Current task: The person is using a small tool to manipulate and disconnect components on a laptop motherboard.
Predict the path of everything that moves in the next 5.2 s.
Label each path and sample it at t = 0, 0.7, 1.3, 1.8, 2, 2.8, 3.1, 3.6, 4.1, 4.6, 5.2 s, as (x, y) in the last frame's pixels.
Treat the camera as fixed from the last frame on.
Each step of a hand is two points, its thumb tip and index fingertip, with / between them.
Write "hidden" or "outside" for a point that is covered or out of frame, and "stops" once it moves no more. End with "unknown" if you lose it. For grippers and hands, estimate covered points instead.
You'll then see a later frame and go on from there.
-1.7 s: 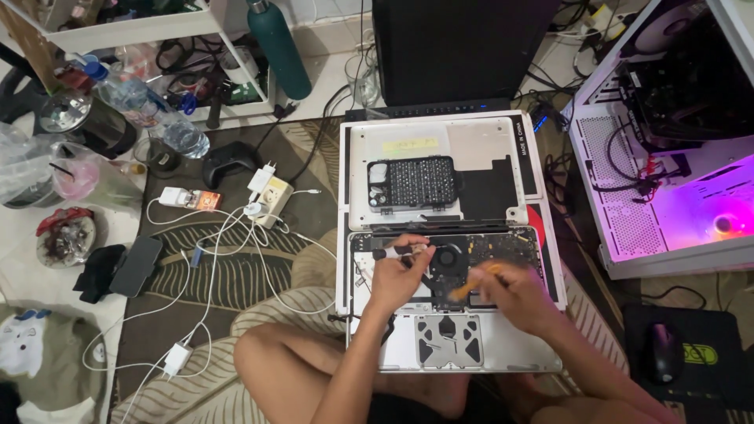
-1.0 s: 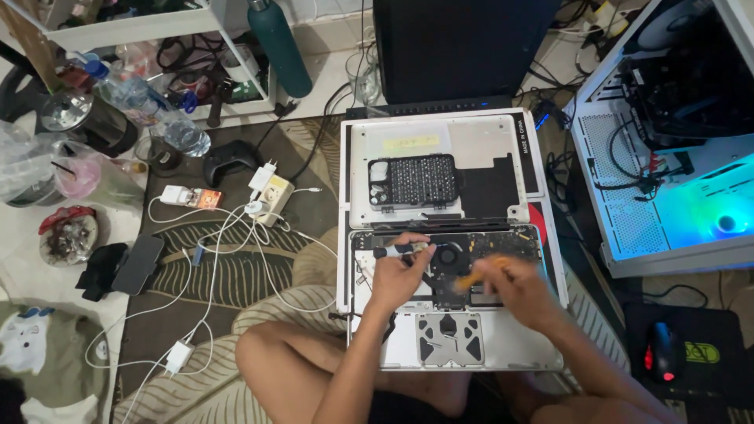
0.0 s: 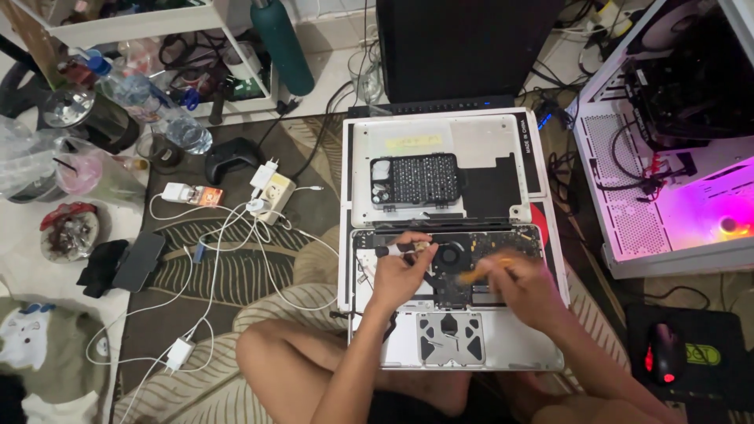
small orange brush: (482, 271) (484, 261) (482, 279) (492, 258) (481, 288) (485, 276) (494, 271) (494, 272) (490, 273) (490, 260) (489, 269)
right hand: (483, 267)/(482, 278) (486, 265)/(482, 270) (478, 272)/(484, 292) (497, 251)/(491, 264) (479, 281)/(482, 297) (481, 264)/(496, 294) (493, 252)/(501, 283) (491, 261)/(492, 277) (485, 270)/(485, 278) (489, 262)/(485, 272) (486, 267)/(485, 278)

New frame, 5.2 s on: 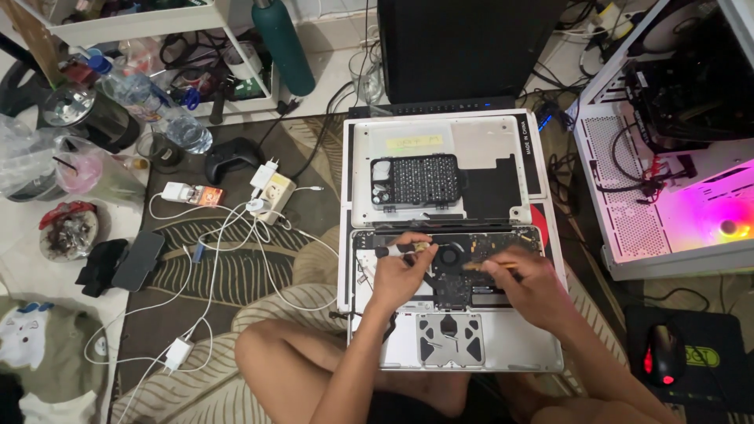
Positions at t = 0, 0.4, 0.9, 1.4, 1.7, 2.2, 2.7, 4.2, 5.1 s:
small orange brush: (489, 267) (494, 277) (495, 278) (492, 272) (492, 274) (483, 268) (487, 259) (470, 212) (468, 198)
black and silver precision screwdriver: (406, 247) (406, 248) (407, 249) (407, 248) (406, 247) (405, 248) (404, 242) (424, 180) (380, 111)
left hand: (435, 251)/(432, 248) (436, 251)/(432, 246) (434, 252)/(433, 248) (435, 252)/(432, 248) (435, 252)/(432, 248) (436, 251)/(431, 246) (429, 245)/(428, 238) (442, 184)/(441, 180) (404, 113)/(390, 135)
right hand: (487, 265)/(485, 276) (490, 266)/(487, 286) (487, 269)/(487, 289) (486, 266)/(489, 282) (487, 267)/(483, 285) (492, 261)/(488, 278) (494, 254)/(487, 264) (467, 228)/(464, 216) (482, 221)/(479, 213)

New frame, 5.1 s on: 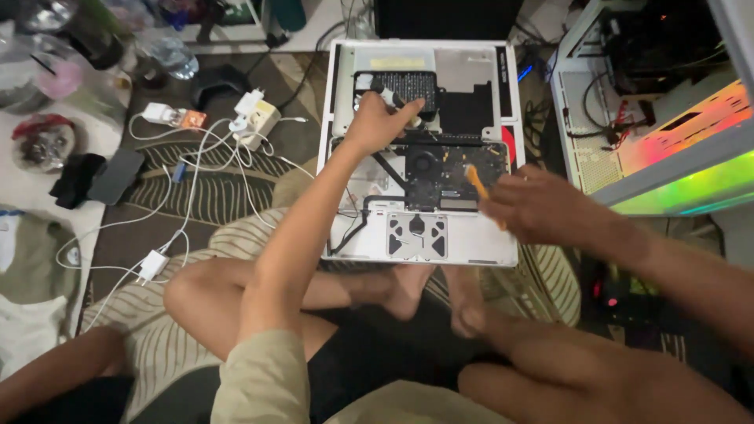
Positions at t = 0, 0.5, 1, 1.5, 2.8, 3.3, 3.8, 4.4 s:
small orange brush: (483, 194) (499, 184) (521, 236) (527, 239) (527, 246) (525, 258) (527, 261) (525, 253)
black and silver precision screwdriver: (395, 102) (400, 130) (423, 192) (426, 196) (437, 222) stops
left hand: (419, 106)/(404, 127) (418, 124)/(415, 145) (446, 188)/(441, 198) (448, 193)/(439, 214) (458, 220)/(445, 231) stops
right hand: (496, 218)/(493, 211) (501, 198)/(496, 192) (530, 239)/(523, 239) (517, 244)/(515, 241) (526, 251)/(521, 244) (520, 260)/(522, 273) (524, 257)/(523, 266) (532, 257)/(519, 255)

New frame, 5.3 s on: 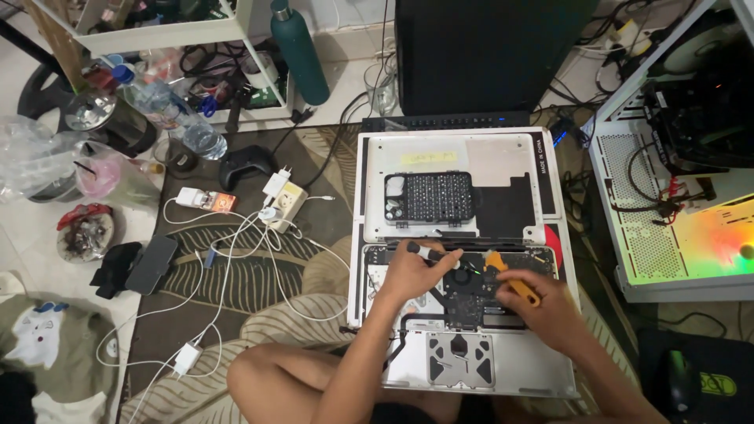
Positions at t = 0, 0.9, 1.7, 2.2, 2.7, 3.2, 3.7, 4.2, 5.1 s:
right hand: (501, 298)/(498, 279) (536, 285)/(510, 283) (523, 280)/(515, 281) (520, 282)/(511, 285) (525, 278)/(515, 286) (514, 286)/(510, 291) (521, 284)/(517, 290) (522, 279)/(518, 289) (515, 283)/(517, 287)

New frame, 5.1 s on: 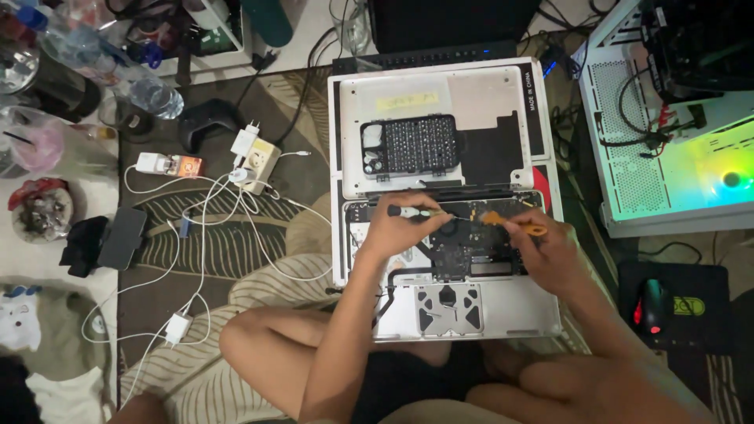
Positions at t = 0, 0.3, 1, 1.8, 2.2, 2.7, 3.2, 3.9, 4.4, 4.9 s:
small orange brush: (510, 225) (508, 233) (514, 225) (505, 249) (464, 267) (459, 270) (478, 261) (485, 240) (482, 237) (480, 237)
left hand: (447, 215)/(439, 213) (440, 209)/(436, 213) (443, 212)/(432, 220) (441, 210)/(430, 226) (443, 211)/(430, 222) stops
right hand: (506, 225)/(508, 229) (507, 229)/(508, 242) (512, 226)/(512, 237) (502, 239)/(510, 256) (462, 273)/(466, 276) (459, 277)/(460, 275) (476, 263)/(477, 268) (484, 246)/(481, 247) (484, 247)/(476, 243) (481, 246)/(473, 242)

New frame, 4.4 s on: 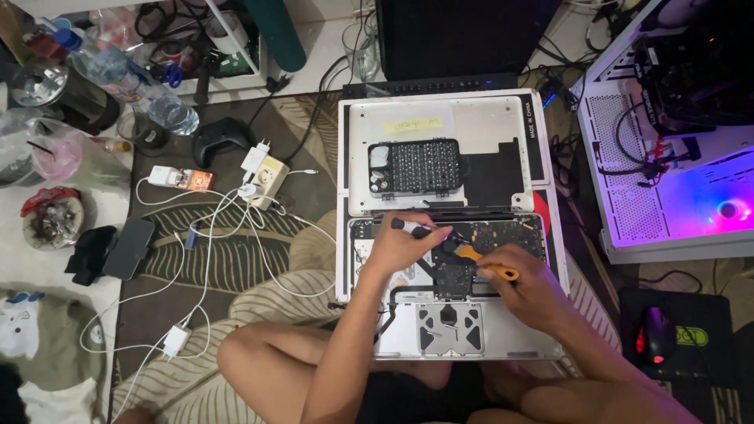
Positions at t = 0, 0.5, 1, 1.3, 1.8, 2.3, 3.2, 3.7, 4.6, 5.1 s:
small orange brush: (483, 260) (481, 260) (482, 262) (482, 261) (479, 270) (476, 269) (476, 270) (488, 277) (496, 281) (494, 281)
right hand: (486, 271)/(477, 266) (482, 269)/(474, 265) (482, 271)/(475, 265) (482, 270)/(474, 262) (469, 283)/(464, 264) (465, 285)/(459, 261) (463, 286)/(459, 259) (474, 289)/(467, 268) (481, 286)/(477, 277) (482, 289)/(474, 277)

